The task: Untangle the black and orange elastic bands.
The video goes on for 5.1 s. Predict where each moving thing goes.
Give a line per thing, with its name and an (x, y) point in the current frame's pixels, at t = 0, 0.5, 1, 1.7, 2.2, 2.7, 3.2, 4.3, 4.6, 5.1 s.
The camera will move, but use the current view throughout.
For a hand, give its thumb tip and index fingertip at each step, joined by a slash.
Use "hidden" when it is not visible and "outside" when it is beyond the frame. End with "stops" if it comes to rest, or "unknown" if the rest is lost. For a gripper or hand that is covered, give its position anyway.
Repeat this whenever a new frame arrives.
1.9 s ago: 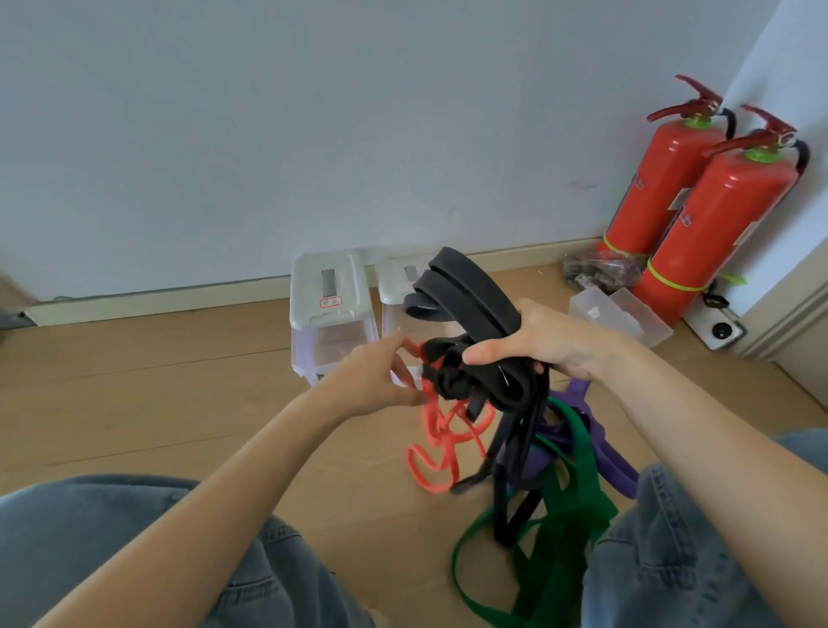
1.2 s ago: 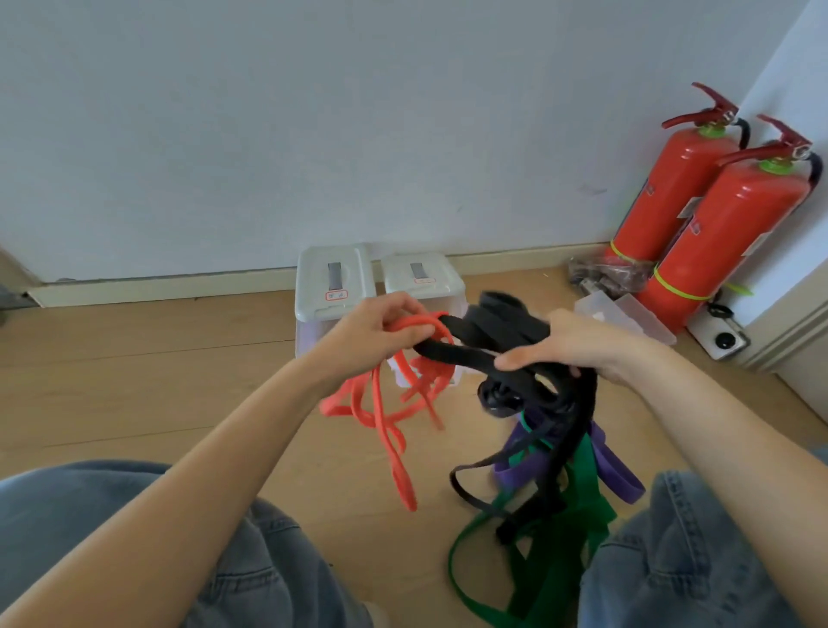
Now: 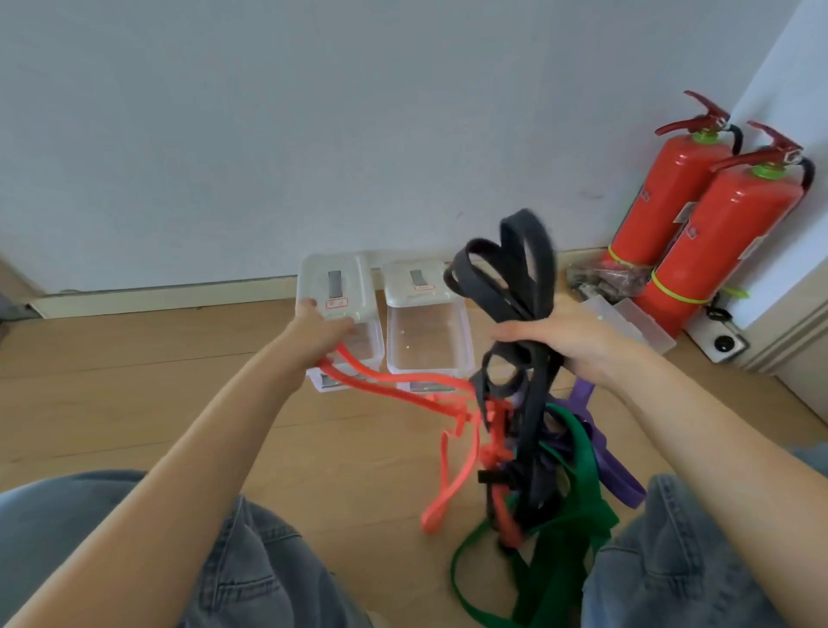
black elastic band: (524, 356) (524, 350) (447, 327) (161, 342) (175, 420) (209, 445) (178, 436) (99, 433) (124, 425) (123, 440)
orange elastic band: (450, 421) (435, 454) (328, 346) (27, 416) (77, 452) (61, 481) (93, 442) (100, 454) (106, 451) (80, 448)
left hand: (359, 321)/(330, 301) (438, 378)/(433, 394) (327, 244)/(326, 273) outside/(1, 288) (98, 360)/(96, 375) (83, 417)/(67, 432) (94, 384)/(104, 387) (108, 389)/(124, 375) (105, 397)/(143, 389) outside
right hand: (488, 338)/(488, 321) (499, 330)/(499, 312) (403, 301)/(408, 309) (107, 303)/(115, 309) (151, 395)/(166, 396) (198, 457)/(233, 432) (130, 371)/(127, 376) (42, 314)/(81, 345) (95, 291)/(109, 316) (101, 320)/(132, 343)

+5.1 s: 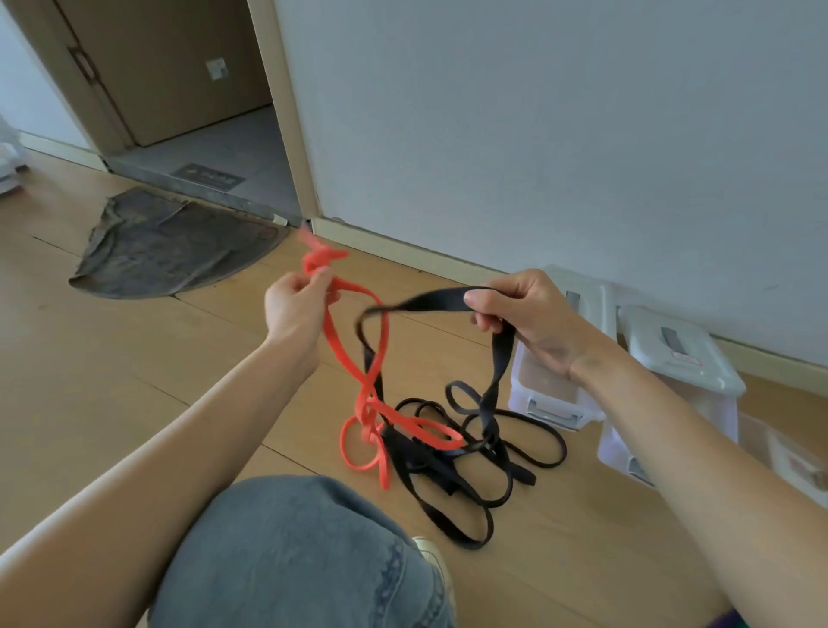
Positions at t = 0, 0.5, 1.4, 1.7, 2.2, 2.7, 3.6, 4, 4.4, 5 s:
black elastic band: (459, 434) (469, 454) (462, 442) (458, 459) (458, 459) (458, 459) (458, 459) (458, 459) (458, 459) (463, 447)
orange elastic band: (369, 388) (404, 374) (404, 360) (420, 396) (398, 328) (392, 400) (441, 361) (626, 379) (721, 548) (551, 568)
left hand: (326, 269)/(334, 276) (431, 252)/(431, 264) (393, 345)/(386, 347) (438, 348)/(446, 315) (396, 211)/(401, 240) (453, 350)/(441, 352) (485, 255)/(491, 247) (565, 432)/(558, 412) (600, 574)/(599, 538) (502, 497)/(523, 456)
right hand: (463, 297)/(477, 329) (391, 338)/(386, 313) (481, 268)/(480, 276) (473, 261)/(471, 271) (537, 269)/(543, 274) (431, 379)/(426, 358) (414, 348)/(422, 332) (649, 234)/(647, 254) (663, 449)/(686, 467) (528, 556)/(568, 531)

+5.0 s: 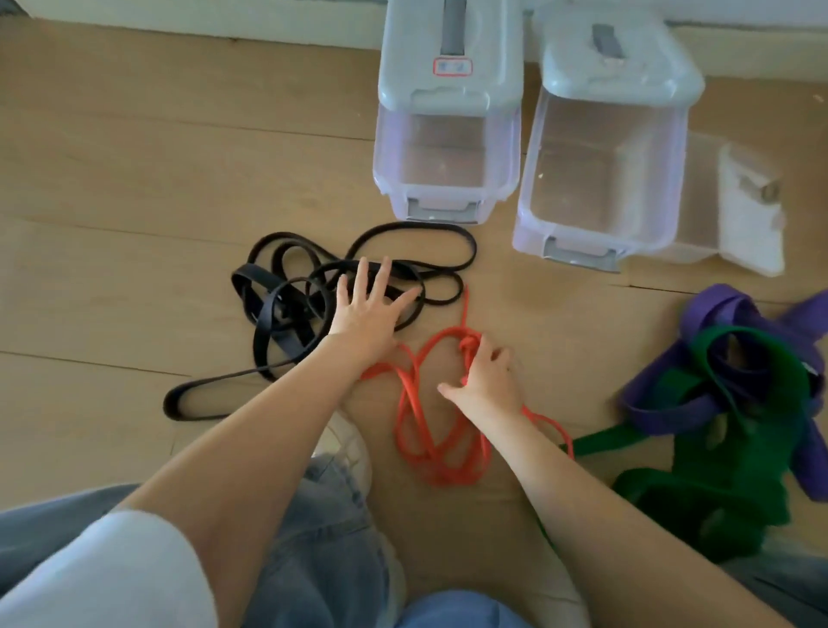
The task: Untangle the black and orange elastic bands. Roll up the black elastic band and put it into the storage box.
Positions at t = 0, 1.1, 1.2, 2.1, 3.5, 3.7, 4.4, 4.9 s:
black elastic band: (310, 298) (259, 331) (249, 339) (277, 300) stops
orange elastic band: (442, 408) (494, 368) (498, 376) (436, 401) (445, 392) stops
green elastic band: (724, 453) (724, 453) (724, 453) (724, 453) (807, 577) outside (654, 511) (633, 494)
purple elastic band: (731, 356) (731, 356) (731, 356) (731, 356) (731, 356) (731, 356) (709, 377) (723, 355)
left hand: (400, 331)/(417, 277) (325, 364)/(337, 311) (297, 363)/(299, 307) (389, 371)/(391, 336) (683, 437)/(656, 386) outside (640, 377)/(599, 349) (648, 395)/(580, 334)
right hand: (439, 382)/(483, 341) (464, 431)/(466, 421) (456, 430)/(472, 424) (434, 363)/(444, 336) outside/(819, 364) outside (768, 384)/(771, 383) (824, 340)/(824, 333)

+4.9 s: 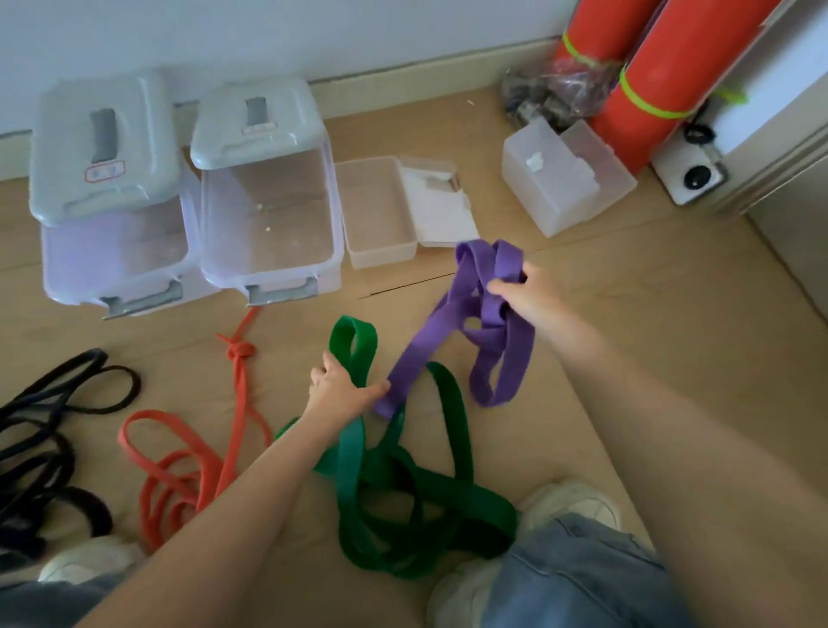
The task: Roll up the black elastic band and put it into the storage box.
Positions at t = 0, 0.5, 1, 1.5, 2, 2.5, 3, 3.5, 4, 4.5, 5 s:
black elastic band: (39, 453) (39, 453) (39, 453) (39, 453) (39, 453) (39, 453) (39, 453) outside outside outside outside
orange elastic band: (197, 460) (197, 460) (197, 460) (197, 460) (197, 460) (197, 460) (201, 487) (194, 497) stops
green elastic band: (401, 479) (421, 477) (419, 472) (412, 467) (384, 410) (389, 432) (376, 426) stops
purple elastic band: (481, 317) (533, 344) (555, 364) (617, 352) (569, 359) stops
left hand: (387, 385)/(327, 354) (436, 398)/(432, 358) (458, 392)/(457, 327) (440, 366)/(426, 352) (334, 403)/(298, 376) (322, 437)/(311, 428) (170, 482)/(149, 472) (13, 490)/(12, 490) outside unknown
right hand: (487, 286)/(493, 279) (561, 364)/(566, 331) (453, 390)/(468, 366) (570, 367)/(569, 363) (402, 391)/(420, 345) (412, 401)/(413, 377) (206, 488)/(201, 450) (65, 484)/(35, 473) outside unknown

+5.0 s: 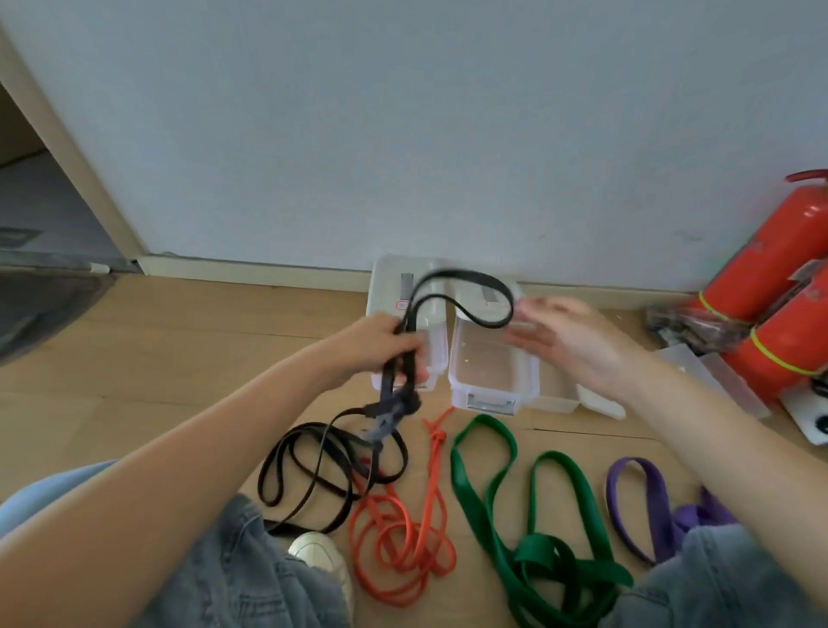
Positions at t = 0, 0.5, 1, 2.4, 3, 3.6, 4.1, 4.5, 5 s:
black elastic band: (369, 427) (367, 430) (347, 477) (284, 427) (426, 399) (456, 387) (403, 398) (468, 393) (510, 344)
left hand: (422, 336)/(424, 354) (378, 364)/(383, 366) (354, 503)/(356, 451) (325, 416)/(318, 396) (419, 342)/(441, 322) (491, 347)/(488, 324) (491, 344)/(489, 347) (508, 326)/(512, 337) (520, 305)/(505, 313)
right hand: (514, 307)/(507, 308) (435, 375)/(424, 379) (375, 489)/(392, 467) (316, 371)/(296, 370) (426, 334)/(443, 334) (496, 300)/(488, 296) (526, 302)/(529, 284) (534, 293)/(538, 265) (517, 356)/(505, 305)

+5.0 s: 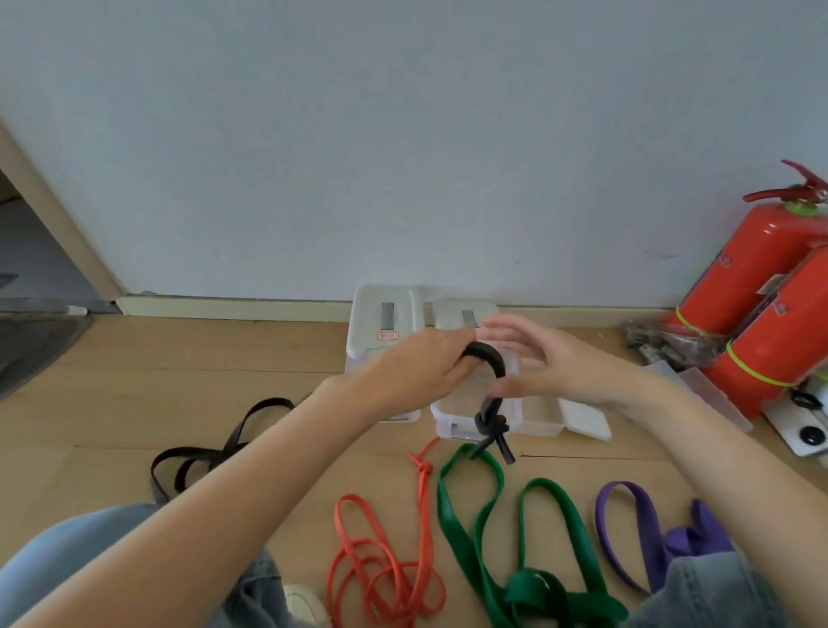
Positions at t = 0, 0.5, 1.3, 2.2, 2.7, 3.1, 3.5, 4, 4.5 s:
black elastic band: (485, 375) (440, 379) (459, 349) (382, 307) (369, 452) (366, 383) (328, 429) (324, 453) (318, 456)
left hand: (481, 343)/(470, 350) (447, 378)/(442, 398) (412, 371)/(407, 381) (320, 249)/(310, 262) (409, 377)/(404, 391) (349, 343)/(353, 348) (335, 410)/(332, 414) (336, 416)/(330, 417) (330, 415)/(325, 417)
right hand: (478, 397)/(469, 342) (533, 310)/(525, 314) (532, 325)/(535, 337) (438, 404)/(452, 422) (424, 378)/(416, 386) (439, 445)/(433, 445) (342, 388)/(336, 393) (334, 440)/(332, 405) (326, 430)/(330, 430)

